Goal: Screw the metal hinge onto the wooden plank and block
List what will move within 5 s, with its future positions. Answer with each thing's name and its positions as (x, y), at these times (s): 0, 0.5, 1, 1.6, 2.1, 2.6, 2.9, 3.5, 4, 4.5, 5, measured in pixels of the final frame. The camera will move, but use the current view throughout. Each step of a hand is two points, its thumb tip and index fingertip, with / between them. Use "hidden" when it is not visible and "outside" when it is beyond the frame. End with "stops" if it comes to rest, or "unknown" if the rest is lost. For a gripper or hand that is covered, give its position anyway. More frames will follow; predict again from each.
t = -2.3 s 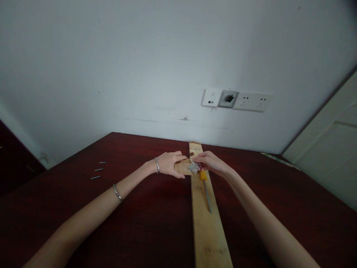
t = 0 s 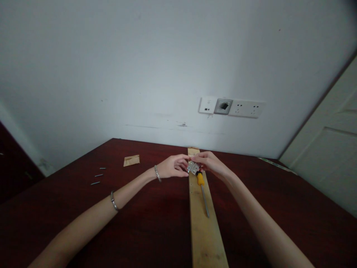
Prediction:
metal hinge: (193, 167) (192, 168) (192, 168) (192, 166) (191, 165) (188, 168) (172, 174) (116, 199) stops
silver screw: hidden hidden hidden hidden (186, 164) (173, 149) (135, 155) (102, 174) (76, 188) (68, 189) (68, 189)
silver screw: (99, 175) (99, 175) (99, 175) (99, 175) (99, 175) (99, 175) (99, 175) (99, 175) (99, 175) (99, 175) (111, 173)
left hand: (189, 178)/(193, 161) (189, 174)/(189, 159) (189, 172)/(185, 162) (190, 173)/(188, 165) (189, 169)/(187, 168) (174, 152)/(174, 150) (136, 156)/(137, 156) (75, 185)/(78, 185) (74, 190)/(78, 189) (93, 177)/(97, 175) (109, 174)/(111, 175)
right hand: (190, 158)/(192, 165) (189, 159)/(192, 166) (188, 160)/(191, 167) (188, 158)/(192, 163) (188, 158)/(190, 164) (186, 160)/(188, 167) (171, 165)/(175, 171) (115, 190)/(119, 194) (119, 191)/(122, 193) (130, 188)/(131, 191) (192, 170)/(190, 169)

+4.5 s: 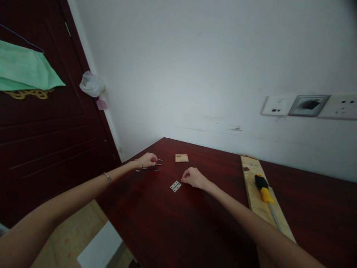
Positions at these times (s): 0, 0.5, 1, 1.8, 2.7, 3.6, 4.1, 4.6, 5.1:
long wooden plank: (268, 220) (268, 220) (268, 220) (289, 252) (267, 189) hidden hidden hidden (168, 147)
yellow and black screwdriver: (268, 202) (268, 202) (267, 201) outside outside (211, 191) (198, 182) (195, 180) (195, 180)
silver screw: (158, 165) (167, 164) (178, 164) hidden (176, 165) stops
left hand: (154, 164)/(156, 163) (165, 164)/(166, 165) (176, 165)/(177, 165) (264, 198)/(277, 206) (206, 152)/(225, 148) unknown
right hand: (183, 180)/(183, 182) (252, 179)/(248, 178) (258, 187)/(264, 185) (331, 211)/(323, 201) (328, 216)/(321, 210) (204, 180)/(201, 177) (193, 174)/(193, 172) (190, 173)/(192, 172) (190, 173)/(192, 172)

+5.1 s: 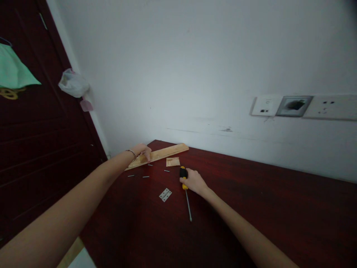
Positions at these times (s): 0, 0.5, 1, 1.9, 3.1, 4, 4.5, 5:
long wooden plank: (152, 156) (135, 172) (135, 172) (135, 172) (135, 172) (145, 156) (146, 156) (155, 152)
left hand: (147, 163)/(146, 160) (151, 153)/(154, 147) unknown
right hand: (181, 179)/(184, 177) (196, 174)/(196, 168) (247, 188)/(246, 180) (255, 199)/(257, 190) (237, 178)/(236, 170) (168, 152)/(168, 149) (167, 155)/(167, 152) unknown

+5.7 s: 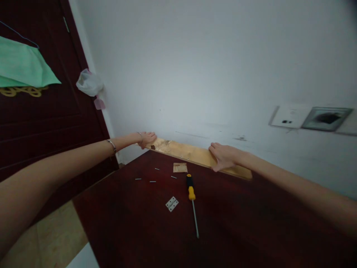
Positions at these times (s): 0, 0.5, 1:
long wooden plank: (191, 155) (278, 226) outside
left hand: (142, 150)/(156, 140) (204, 152)/(215, 151) (260, 177)/(267, 184)
right hand: (213, 169)/(212, 156) outside outside

